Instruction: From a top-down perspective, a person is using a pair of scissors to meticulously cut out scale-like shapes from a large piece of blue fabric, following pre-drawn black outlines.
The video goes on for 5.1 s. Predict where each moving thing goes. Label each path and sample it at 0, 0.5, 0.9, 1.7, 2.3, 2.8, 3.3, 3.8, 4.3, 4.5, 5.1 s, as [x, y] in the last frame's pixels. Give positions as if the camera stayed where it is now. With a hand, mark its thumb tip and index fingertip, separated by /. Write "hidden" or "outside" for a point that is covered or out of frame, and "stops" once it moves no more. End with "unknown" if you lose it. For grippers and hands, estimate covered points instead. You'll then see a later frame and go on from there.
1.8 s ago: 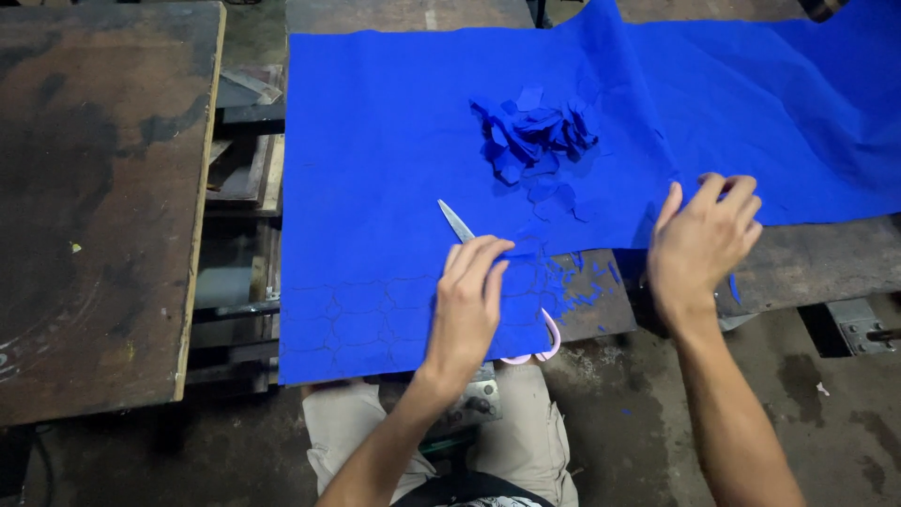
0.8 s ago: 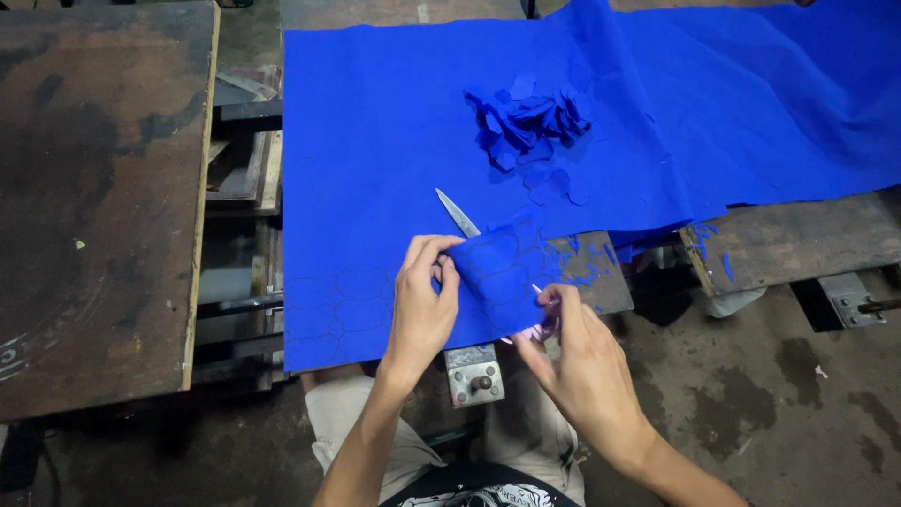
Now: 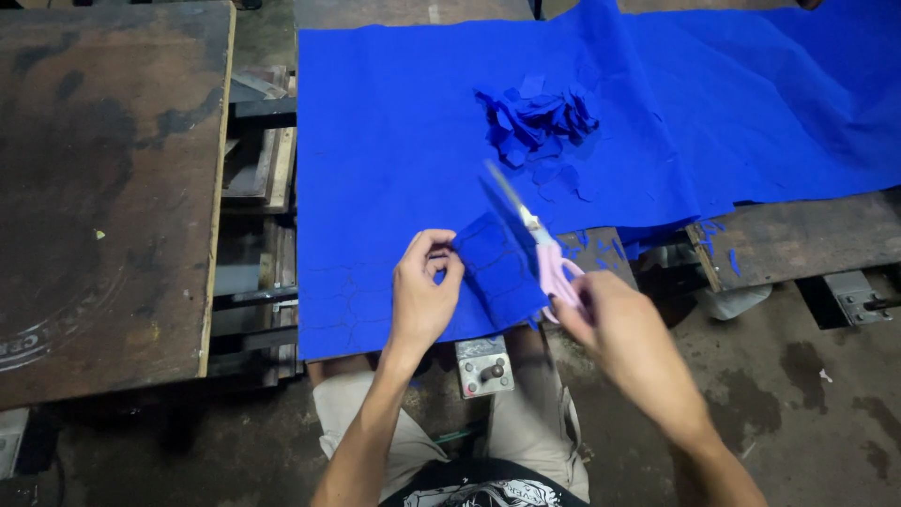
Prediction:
pink-handled scissors: [539, 234] [561, 268] [572, 317] [544, 408] [545, 439] [528, 411] [520, 396] [522, 396] [524, 402] stops
left hand: [453, 256]/[457, 242] [489, 251]/[486, 241] [501, 263]/[491, 240] [481, 252]/[487, 230] [479, 251]/[485, 233] [482, 249]/[486, 235] [482, 251]/[485, 241] stops
right hand: [560, 306]/[570, 298] [586, 359]/[559, 325] [555, 388]/[577, 392] [515, 486]/[561, 490] [543, 497]/outside [521, 468]/[555, 499] [517, 450]/[553, 481] [515, 447]/[552, 476] stops

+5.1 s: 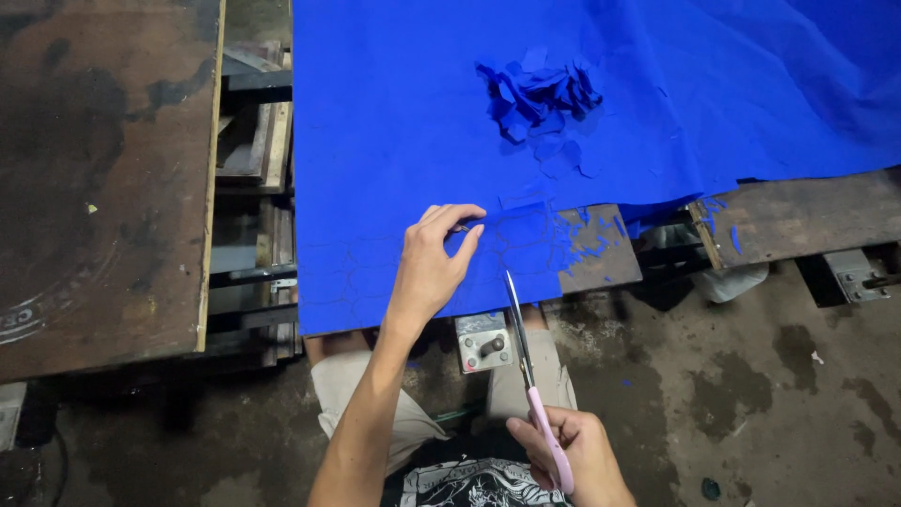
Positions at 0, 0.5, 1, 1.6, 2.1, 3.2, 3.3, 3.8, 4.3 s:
right hand: [509, 422]/[549, 451] [511, 424]/[548, 453] [512, 425]/[553, 453] [513, 428]/[553, 460] [512, 432]/[549, 461] [512, 436]/[561, 473] [511, 436]/[561, 472] [509, 417]/[551, 455] [508, 415]/[550, 452]

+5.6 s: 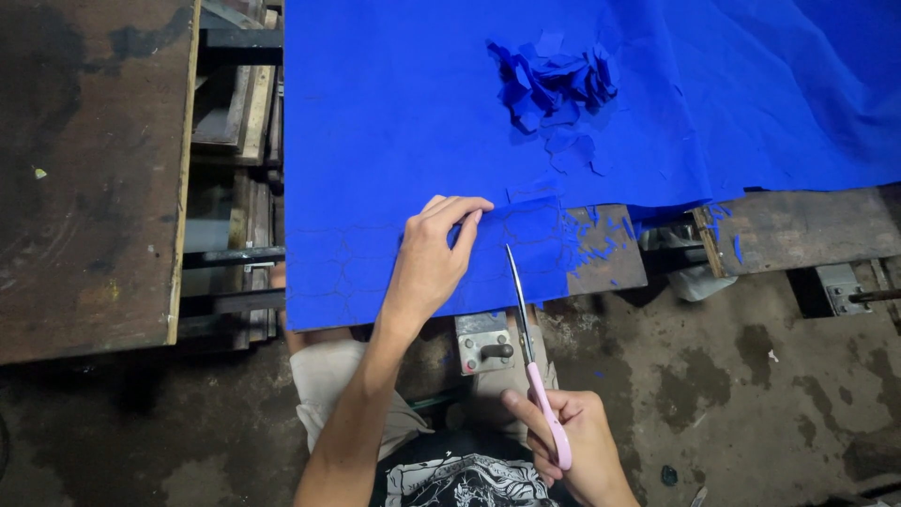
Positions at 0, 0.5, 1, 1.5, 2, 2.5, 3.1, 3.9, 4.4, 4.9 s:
pink-handled scissors: [528, 353] [528, 354] [527, 343] [526, 341] [528, 345] [526, 334] [524, 334] [525, 325] stops
right hand: [505, 397]/[549, 437] [510, 397]/[555, 437] [504, 385]/[549, 427] [503, 384]/[548, 430] [505, 386]/[547, 431] [503, 375]/[549, 418] [502, 378]/[542, 419] [506, 370]/[547, 409] [521, 390]/[552, 408] [511, 369]/[526, 395]

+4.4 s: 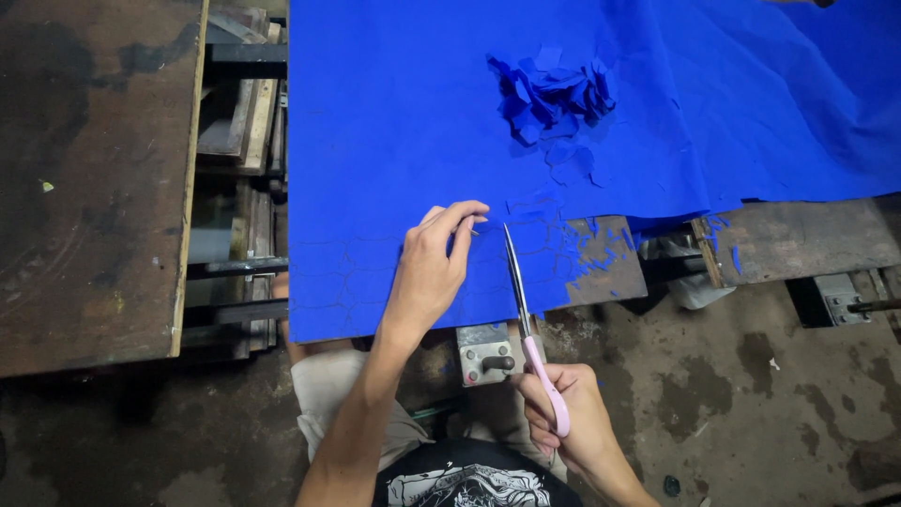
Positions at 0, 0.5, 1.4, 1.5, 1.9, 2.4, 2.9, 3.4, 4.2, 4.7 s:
pink-handled scissors: [525, 327] [525, 327] [524, 315] [523, 315] [524, 315] [536, 314] [579, 308] [553, 330] stops
left hand: [470, 220]/[489, 213] [469, 222]/[489, 217] [470, 229]/[492, 221] [470, 228]/[491, 221] [470, 230]/[492, 221] [474, 229]/[490, 214] [520, 253]/[517, 224] [439, 236]/[462, 212] [434, 225]/[460, 223] [459, 236]/[473, 213]
right hand: [521, 397]/[552, 416] [512, 376]/[527, 403] [514, 371]/[537, 394] [514, 372]/[528, 391] [508, 365]/[544, 398] [521, 361]/[555, 395] [554, 356]/[587, 398] [534, 377]/[568, 410] stops

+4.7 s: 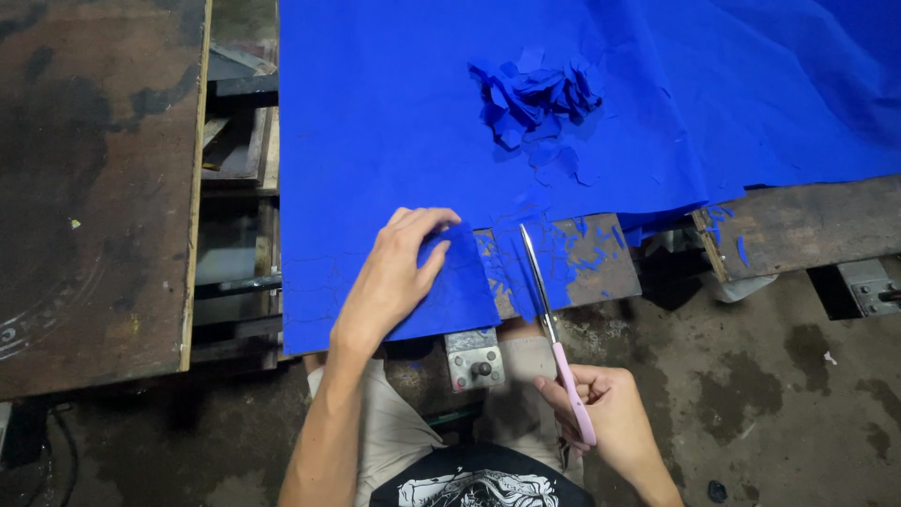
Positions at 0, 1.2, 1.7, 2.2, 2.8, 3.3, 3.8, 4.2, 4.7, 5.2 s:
pink-handled scissors: [550, 332] [568, 327] [582, 324] [550, 329] [524, 346] [516, 340] [515, 329] [510, 335] stops
small blue fabric strip with outlines: [534, 269] [534, 269] [533, 267] [473, 238] [460, 249] [458, 252] stops
left hand: [447, 246]/[460, 223] [506, 242]/[502, 207] [528, 262]/[533, 226] [468, 249]/[443, 222] [468, 260]/[419, 272] [475, 264]/[447, 280] [475, 269]/[465, 275] [476, 270]/[457, 265] [476, 271]/[461, 253] [475, 272]/[458, 244]
right hand: [535, 380]/[570, 413] [547, 373]/[577, 409] [558, 372]/[579, 404] [526, 383]/[545, 407] [507, 407]/[530, 420] [500, 398]/[531, 413] [495, 383]/[522, 402] [492, 389]/[518, 405] [491, 386]/[533, 405] [491, 385]/[524, 407]

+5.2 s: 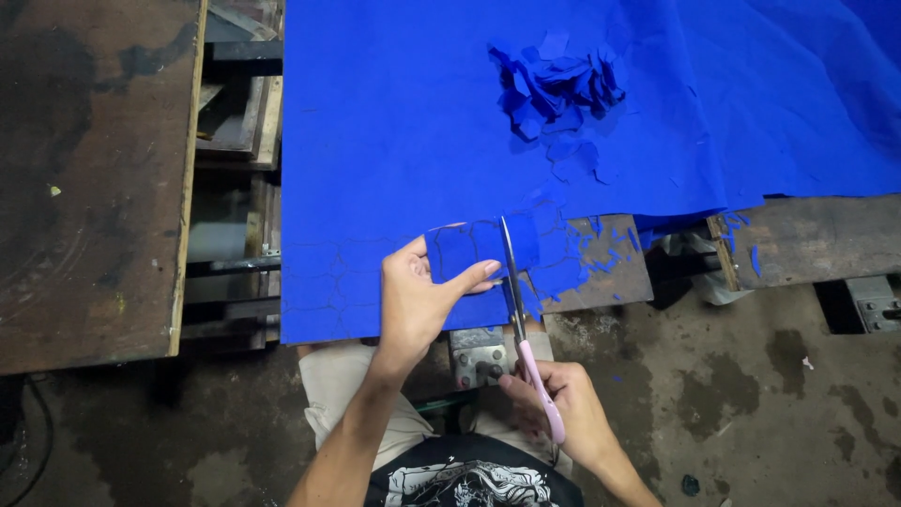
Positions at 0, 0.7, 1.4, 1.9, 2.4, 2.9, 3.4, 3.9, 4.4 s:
pink-handled scissors: [520, 330] [520, 330] [519, 332] [519, 333] [522, 333] [521, 329] [539, 325] [558, 319] [554, 322]
small blue fabric strip with outlines: [483, 248] [483, 253] [482, 253] [478, 261] [482, 266] [468, 268] [462, 260] [475, 253] [488, 246]
left hand: [494, 264]/[476, 233] [497, 263]/[477, 230] [496, 265]/[478, 228] [491, 245]/[473, 233] [495, 255]/[485, 245] [493, 254]/[483, 242] [477, 246]/[469, 227] [527, 253]/[497, 198] [515, 235]/[520, 200]
right hand: [499, 379]/[533, 404] [498, 381]/[539, 404] [497, 379]/[538, 406] [495, 383]/[533, 409] [497, 382]/[543, 408] [497, 379]/[536, 403] [515, 375]/[558, 407] [531, 367]/[572, 407] [527, 370]/[572, 405]

